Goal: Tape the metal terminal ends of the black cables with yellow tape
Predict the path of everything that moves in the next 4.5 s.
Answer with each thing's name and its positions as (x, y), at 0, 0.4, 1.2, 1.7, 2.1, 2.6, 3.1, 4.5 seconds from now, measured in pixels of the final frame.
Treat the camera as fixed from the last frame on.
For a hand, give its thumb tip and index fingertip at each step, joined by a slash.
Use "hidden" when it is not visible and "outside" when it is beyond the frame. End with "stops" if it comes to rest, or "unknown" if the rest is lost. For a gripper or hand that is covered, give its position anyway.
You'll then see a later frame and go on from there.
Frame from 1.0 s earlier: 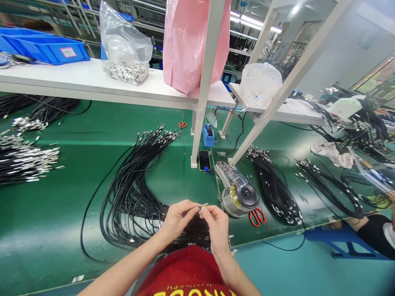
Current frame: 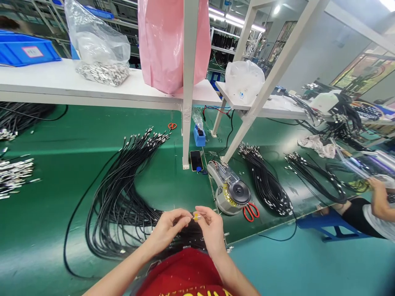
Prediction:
single black cable with metal terminal: (192, 216) (198, 219) (198, 219) (196, 221) stops
left hand: (190, 218)/(192, 222) (198, 220)/(200, 219) (189, 228)/(201, 221) (192, 226)/(199, 222) (198, 222)/(197, 231) stops
right hand: (197, 213)/(195, 209) (201, 217)/(198, 223) stops

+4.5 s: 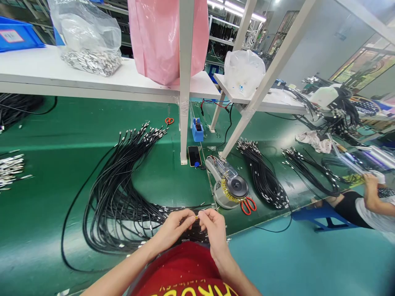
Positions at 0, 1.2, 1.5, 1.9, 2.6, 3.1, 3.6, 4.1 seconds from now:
single black cable with metal terminal: (195, 217) (193, 213) (194, 210) (196, 211) (206, 207) (208, 213) (210, 219) (209, 220)
small piece of yellow tape: (197, 217) (200, 211) (203, 209) (204, 211) (214, 207) (213, 213) hidden hidden
left hand: (196, 217)/(195, 226) (190, 215)/(191, 218) (188, 214)/(187, 216) (190, 215)/(191, 213) (197, 208)/(200, 210) (205, 213)/(206, 219) (210, 217)/(207, 228) (211, 222)/(209, 231)
right hand: (199, 211)/(199, 220) (204, 206)/(203, 214) (207, 205)/(205, 212) (208, 207)/(206, 214) (217, 205)/(215, 212) (218, 209)/(215, 216) (214, 214)/(210, 220) (215, 217)/(214, 226)

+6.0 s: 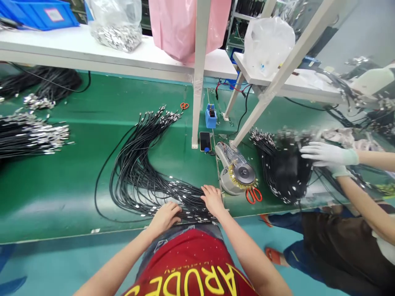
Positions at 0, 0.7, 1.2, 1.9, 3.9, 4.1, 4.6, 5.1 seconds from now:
left hand: (181, 217)/(181, 213) (186, 221)/(189, 212) (191, 222)/(195, 222) (195, 218)/(201, 211) unknown
right hand: (202, 195)/(201, 187) (210, 205)/(203, 191) (214, 210)/(209, 208) (213, 215)/(209, 216) (213, 221)/(214, 227) (204, 224)/(204, 229) (203, 222)/(203, 227) (207, 221)/(207, 225)

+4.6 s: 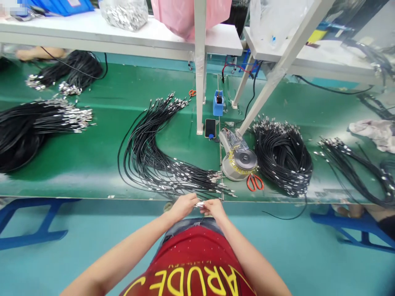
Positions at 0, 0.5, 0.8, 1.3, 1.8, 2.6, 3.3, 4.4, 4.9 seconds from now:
left hand: (193, 202)/(197, 205) (193, 201)/(199, 198) (195, 200)/(201, 198) (190, 207)/(195, 205) (187, 198)/(194, 187) (183, 200)/(189, 190) (183, 196)/(187, 189) (183, 198)/(189, 198) (202, 190)/(205, 185)
right hand: (201, 202)/(201, 207) (205, 201)/(205, 206) (208, 199)/(208, 205) (206, 194)/(203, 187) (209, 178)/(210, 178) (208, 183)/(205, 181) (201, 183)/(199, 182) (202, 181)/(198, 181) (183, 183)/(177, 179)

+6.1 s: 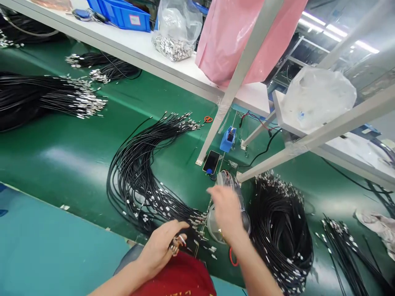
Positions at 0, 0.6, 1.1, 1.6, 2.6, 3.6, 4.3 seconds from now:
left hand: (180, 235)/(188, 230) (176, 232)/(184, 221) (176, 241)/(190, 215) (169, 251)/(177, 247) (181, 257)/(181, 257) (178, 251)/(190, 228) (170, 259)/(185, 229)
right hand: (215, 197)/(206, 190) (171, 233)/(167, 240) (181, 245)/(176, 233) (188, 244)/(184, 233) (201, 251)/(195, 248) (195, 246)/(189, 243) (192, 255)/(188, 252)

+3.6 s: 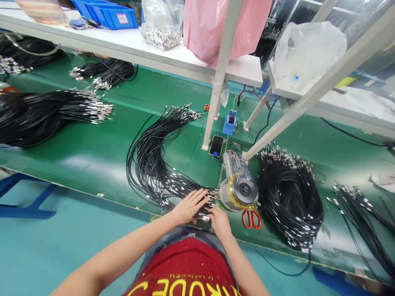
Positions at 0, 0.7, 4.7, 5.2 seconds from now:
left hand: (198, 219)/(205, 201) (193, 226)/(201, 203) unknown

